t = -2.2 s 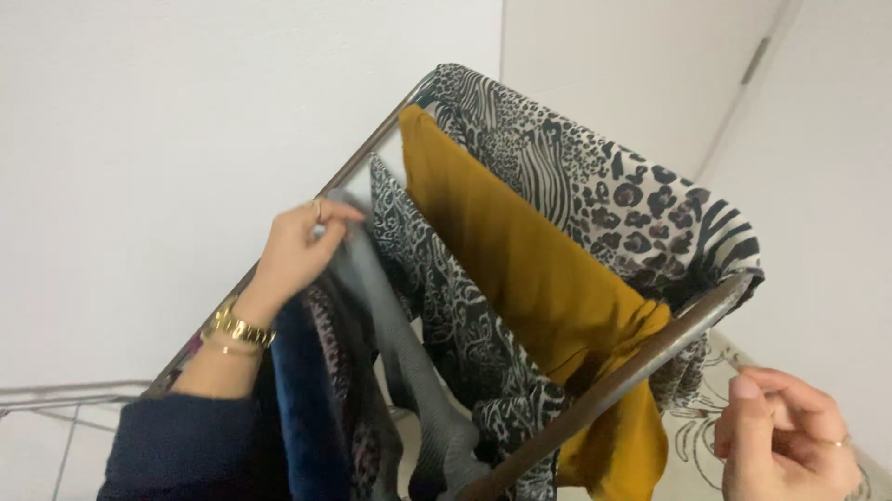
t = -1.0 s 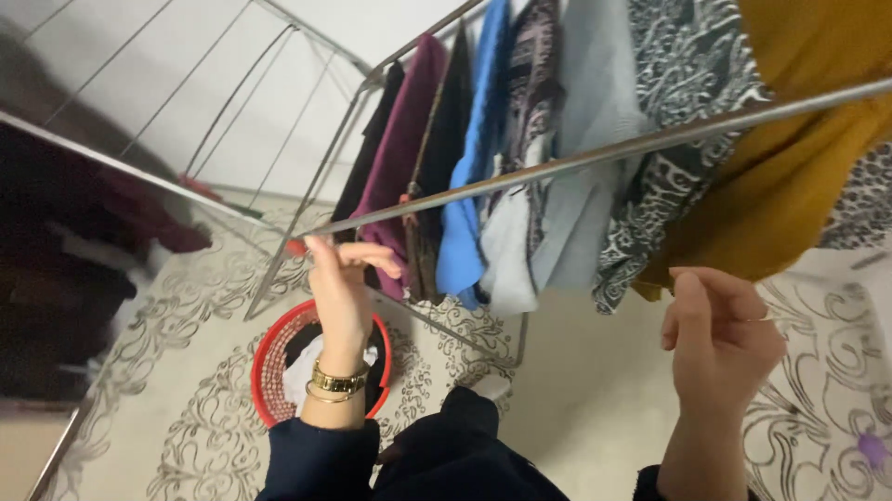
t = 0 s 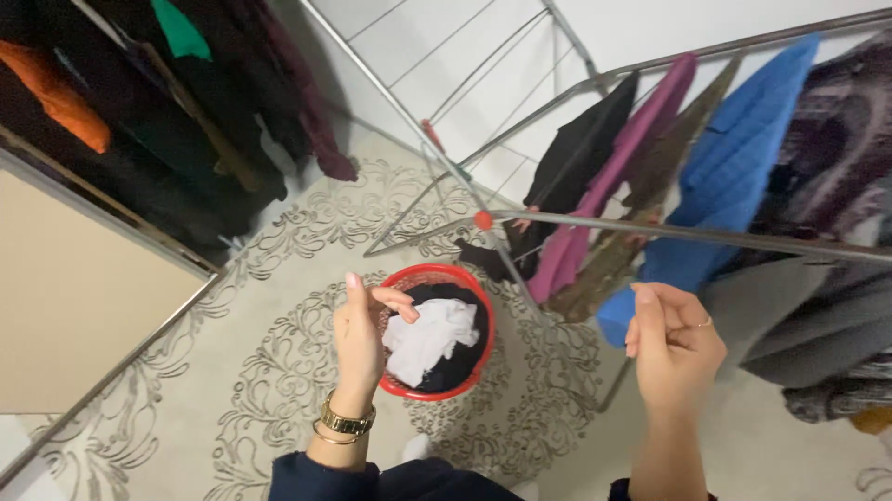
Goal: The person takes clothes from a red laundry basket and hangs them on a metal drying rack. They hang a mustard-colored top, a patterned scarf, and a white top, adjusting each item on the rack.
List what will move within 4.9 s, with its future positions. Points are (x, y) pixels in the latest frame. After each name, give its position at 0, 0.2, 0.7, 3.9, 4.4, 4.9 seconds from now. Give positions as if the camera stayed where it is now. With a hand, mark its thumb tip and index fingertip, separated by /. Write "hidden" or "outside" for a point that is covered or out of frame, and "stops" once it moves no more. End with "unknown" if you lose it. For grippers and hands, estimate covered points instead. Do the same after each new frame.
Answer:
white top: (429, 337) (429, 337) (429, 337) (424, 335) (407, 325) (373, 309)
left hand: (352, 278)/(412, 305) (299, 278)/(346, 306) (216, 306)/(258, 329) unknown
right hand: (648, 292)/(634, 291) (579, 279)/(570, 285) (471, 280)/(468, 287) (450, 309)/(452, 313) (416, 307)/(417, 305) (365, 267)/(364, 264)

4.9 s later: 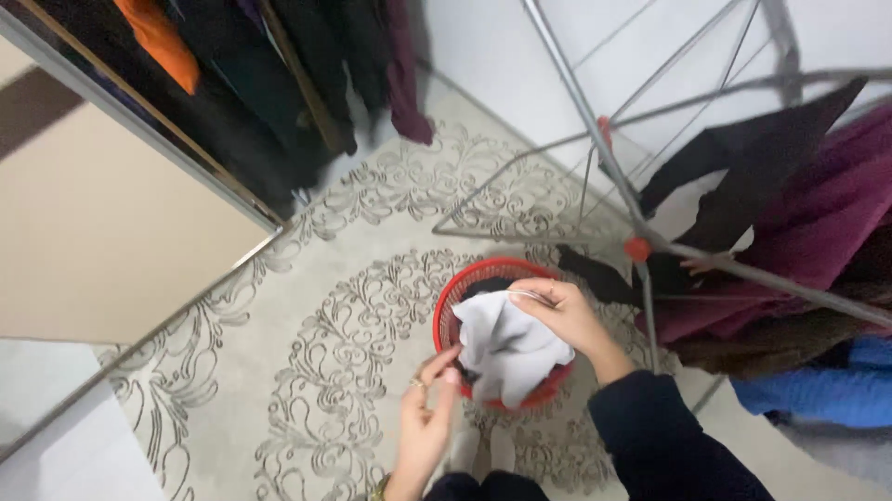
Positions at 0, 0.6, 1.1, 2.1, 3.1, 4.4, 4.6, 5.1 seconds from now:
white top: (509, 345) (588, 353) (543, 371) (647, 422) (573, 298) (664, 461) (619, 427) (577, 395)
left hand: (450, 373)/(460, 352) (614, 306)/(570, 293) (621, 284)/(586, 297) (722, 388)/(642, 368) (472, 140)/(467, 84) (708, 361)/(668, 366) (706, 308)/(685, 333) (658, 285)/(635, 299)
right hand: (515, 300)/(510, 293) (583, 261)/(576, 237) (604, 306)/(594, 308) (684, 296)/(689, 280) (736, 340)/(707, 309) (697, 332)/(696, 321) (697, 327)/(694, 331) (668, 301)/(660, 307)

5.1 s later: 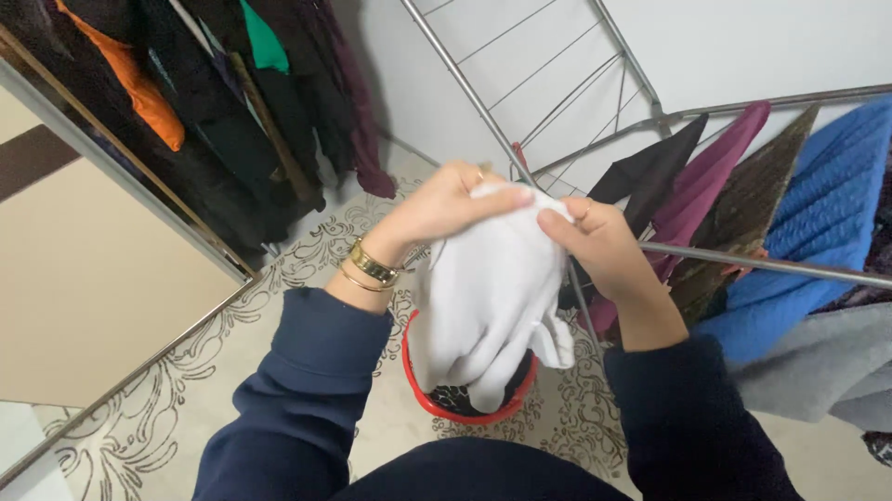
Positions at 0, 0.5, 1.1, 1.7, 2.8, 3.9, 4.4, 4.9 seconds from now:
white top: (491, 289) (469, 269) (440, 247) (464, 258) (544, 274) (570, 383) outside outside
left hand: (522, 193)/(516, 213) (338, 78)/(360, 116) (270, 59)/(289, 98) (289, 77)/(299, 110) (376, 188)/(383, 183) (350, 238)/(379, 233) (376, 362)/(377, 368) (408, 402)/(408, 412)
right hand: (540, 216)/(538, 225) (603, 284)/(570, 291) (603, 281)/(612, 246) (651, 239)/(648, 239) (782, 178)/(784, 194) (849, 361)/(856, 347) outside outside

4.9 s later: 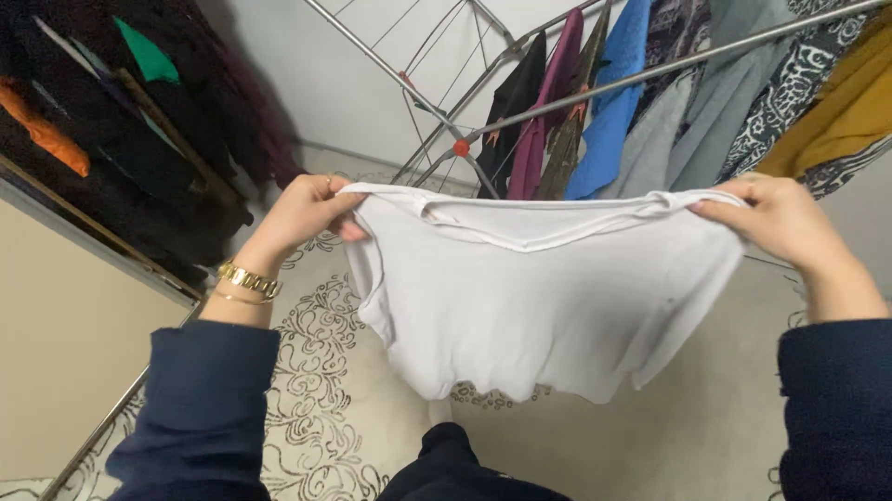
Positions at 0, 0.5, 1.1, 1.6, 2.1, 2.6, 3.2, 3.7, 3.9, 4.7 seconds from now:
white top: (530, 292) (529, 139) (527, 327) (498, 278) (505, 231) (480, 211) (470, 163) (431, 95) (422, 81) (366, 58)
left hand: (363, 197)/(365, 208) (397, 191)/(396, 219) (371, 215)/(343, 235) (364, 216)/(359, 214) (326, 166)/(331, 174) (323, 114)/(324, 146) (375, 15)/(382, 48) outside outside outside
right hand: (698, 208)/(697, 205) (708, 162)/(709, 175) (660, 195)/(658, 190) (676, 173)/(669, 170) (692, 114)/(687, 117) (664, 72)/(659, 79) outside/(554, 7) outside outside outside

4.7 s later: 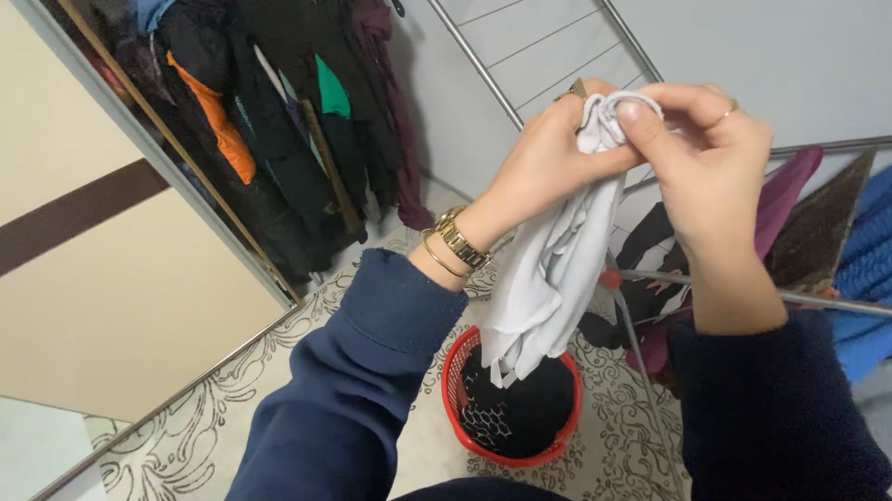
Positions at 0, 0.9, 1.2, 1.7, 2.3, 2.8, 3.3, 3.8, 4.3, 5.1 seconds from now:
white top: (557, 250) (627, 171) (628, 155) (655, 139) (623, 119) (638, 79) (627, 71) (619, 84) (623, 124) (630, 166)
left hand: (645, 148)/(622, 134) outside/(644, 12) outside (674, 19)/(659, 12) (463, 122)/(456, 121) outside outside outside (675, 28)/(664, 35) (648, 128)/(636, 128)
right hand: (629, 108)/(635, 97) (597, 309)/(670, 248) (558, 299)/(647, 236) (553, 258)/(627, 231) (618, 205)/(640, 175) (649, 143)/(665, 127) (636, 149)/(648, 136) (622, 170)/(629, 158) (622, 179)/(622, 170) (649, 119)/(639, 119)

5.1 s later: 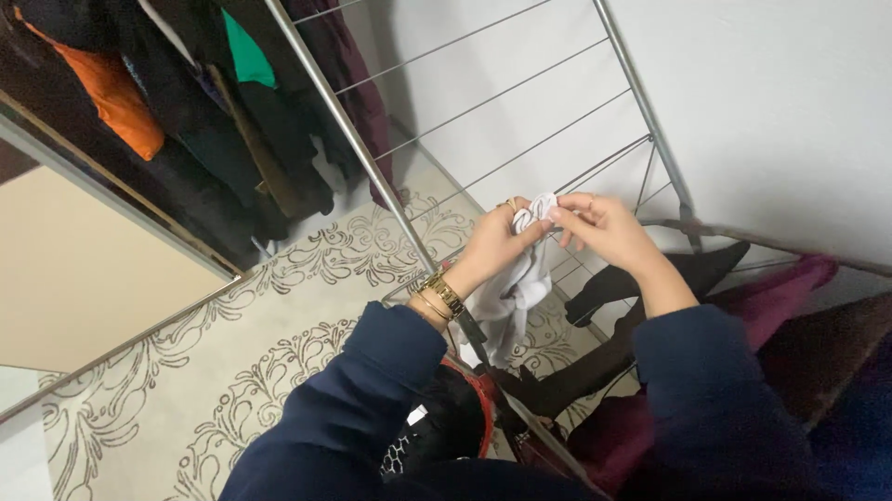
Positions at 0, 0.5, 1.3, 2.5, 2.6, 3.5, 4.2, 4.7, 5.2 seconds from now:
white top: (516, 278) (509, 279) (574, 209) (560, 204) (554, 202) (645, 208) (645, 289) (613, 297) (623, 307)
left hand: (548, 233)/(539, 224) (538, 240)/(529, 214) (471, 219)/(474, 209) (463, 219)/(465, 211) (460, 219)/(453, 228) (552, 271)/(551, 273) (619, 388)/(625, 387) (613, 394)/(611, 399) (650, 406)/(648, 408)
right hand: (555, 217)/(548, 208) (556, 199)/(552, 192) (736, 95)/(741, 79) (699, 93)/(687, 92) (701, 96)/(685, 94) (818, 97)/(812, 111) (854, 191)/(842, 193) (768, 212)/(775, 231) (762, 196)/(747, 214)

